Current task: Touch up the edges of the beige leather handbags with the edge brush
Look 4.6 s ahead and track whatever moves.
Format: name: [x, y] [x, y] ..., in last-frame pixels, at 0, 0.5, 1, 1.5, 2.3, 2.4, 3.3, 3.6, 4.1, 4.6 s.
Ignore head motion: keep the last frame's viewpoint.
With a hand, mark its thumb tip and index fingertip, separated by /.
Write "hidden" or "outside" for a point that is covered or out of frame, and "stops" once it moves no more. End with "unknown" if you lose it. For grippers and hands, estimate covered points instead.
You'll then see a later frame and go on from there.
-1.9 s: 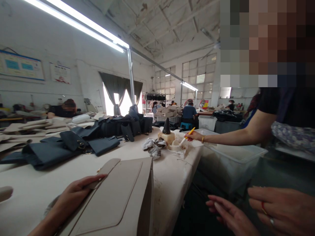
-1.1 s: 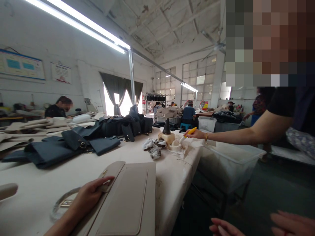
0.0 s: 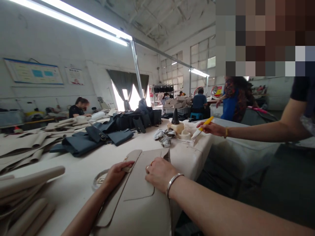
beige leather handbag: [138, 193] [145, 199] [146, 199] [147, 206] [147, 205] [147, 204] [146, 193] [146, 195] stops
yellow-handled edge brush: [202, 127] [202, 127] [202, 127] [202, 127] [202, 127] [202, 127] [202, 127] [202, 127] [229, 167] [221, 170]
left hand: [126, 170]/[134, 163] [135, 168]/[141, 163] [135, 169]/[142, 164] [137, 169]/[143, 165] stops
right hand: [149, 178]/[150, 182] [156, 172]/[156, 174] [157, 173]/[157, 176] [158, 173]/[159, 176] [159, 172]/[159, 176] [159, 172]/[159, 176] [193, 197]/[193, 188] [231, 198]/[226, 193] [221, 166]/[218, 167] [217, 163]/[212, 169]

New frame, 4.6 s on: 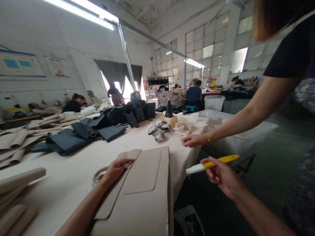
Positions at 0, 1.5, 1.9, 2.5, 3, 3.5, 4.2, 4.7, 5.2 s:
beige leather handbag: [138, 191] [138, 187] [137, 194] [141, 190] [144, 191] [145, 192] [146, 196] [139, 182] [141, 170]
yellow-handled edge brush: [213, 164] [194, 128] [195, 157] [210, 163] [198, 174] [200, 178] [202, 185] [214, 144] [194, 125]
left hand: [127, 167]/[134, 161] [129, 163]/[134, 158] [130, 164]/[134, 158] [140, 153]/[140, 150] [142, 154]/[143, 151] [143, 155]/[143, 151] [144, 154]/[144, 151] [136, 148]/[136, 144] [131, 151]/[136, 146]
right hand: [209, 156]/[203, 162] [196, 129]/[195, 129] [193, 155]/[191, 159] [210, 160]/[206, 164] [198, 170]/[196, 177] [197, 174]/[197, 183] [199, 183]/[198, 191] [210, 143]/[209, 150] [193, 122]/[194, 129]

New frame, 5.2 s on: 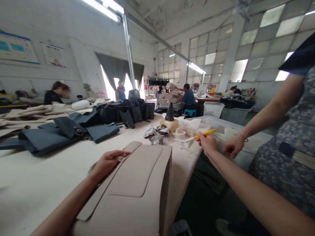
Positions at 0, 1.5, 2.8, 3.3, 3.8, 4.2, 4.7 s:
beige leather handbag: [130, 189] [130, 205] [130, 204] [140, 160] [142, 204] [143, 209] [145, 212]
yellow-handled edge brush: [202, 135] [201, 201] [200, 206] outside [241, 216] [212, 195] [210, 191]
left hand: [121, 162]/[128, 154] [129, 160]/[131, 155] [125, 160]/[129, 154] [111, 137]/[115, 128] [100, 174]/[110, 159] [98, 176]/[109, 161] [101, 177]/[111, 161]
right hand: [198, 130]/[198, 138] [191, 196]/[190, 205] [188, 203]/[188, 219] [258, 227]/[245, 226] [229, 208]/[221, 213] [202, 190]/[202, 211] [198, 190]/[202, 213]

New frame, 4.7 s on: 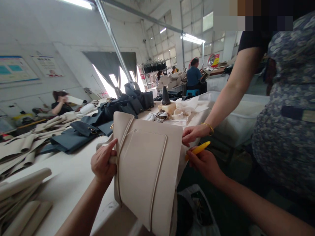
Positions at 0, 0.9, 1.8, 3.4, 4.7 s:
beige leather handbag: [148, 169] [147, 171] [149, 176] [149, 156] [147, 176]
yellow-handled edge brush: [195, 151] [205, 158] [201, 163] [189, 112] [207, 168]
left hand: [113, 153]/[116, 141] [112, 156]/[113, 145] [116, 160]/[115, 150] [113, 165]/[113, 150] [118, 159]/[114, 149]
right hand: [186, 151]/[190, 166] [197, 154]/[199, 167] [192, 162]/[196, 176] [187, 110]/[188, 114] [194, 165]/[194, 173]

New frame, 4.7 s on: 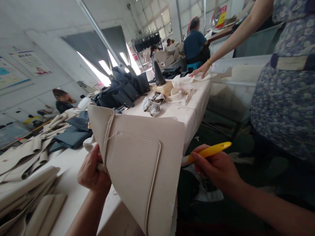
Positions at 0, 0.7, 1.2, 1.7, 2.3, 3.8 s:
beige leather handbag: [140, 167] [139, 165] [138, 166] [139, 167] [139, 168] [135, 156]
yellow-handled edge brush: [206, 153] [199, 142] [198, 155] [197, 161] [202, 155] [268, 165]
right hand: [190, 152]/[192, 159] [188, 141]/[193, 157] [187, 152]/[190, 166] [187, 159]/[190, 170] [190, 153]/[194, 166] [252, 160]/[245, 169]

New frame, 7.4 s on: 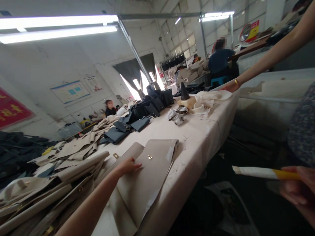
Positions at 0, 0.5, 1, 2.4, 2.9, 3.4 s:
beige leather handbag: [145, 177] [141, 177] hidden hidden [163, 150] [166, 152]
yellow-handled edge brush: hidden [275, 172] [280, 150] [209, 102] [215, 109] [200, 128]
left hand: [141, 165]/[136, 164] [129, 146]/[128, 148] unknown

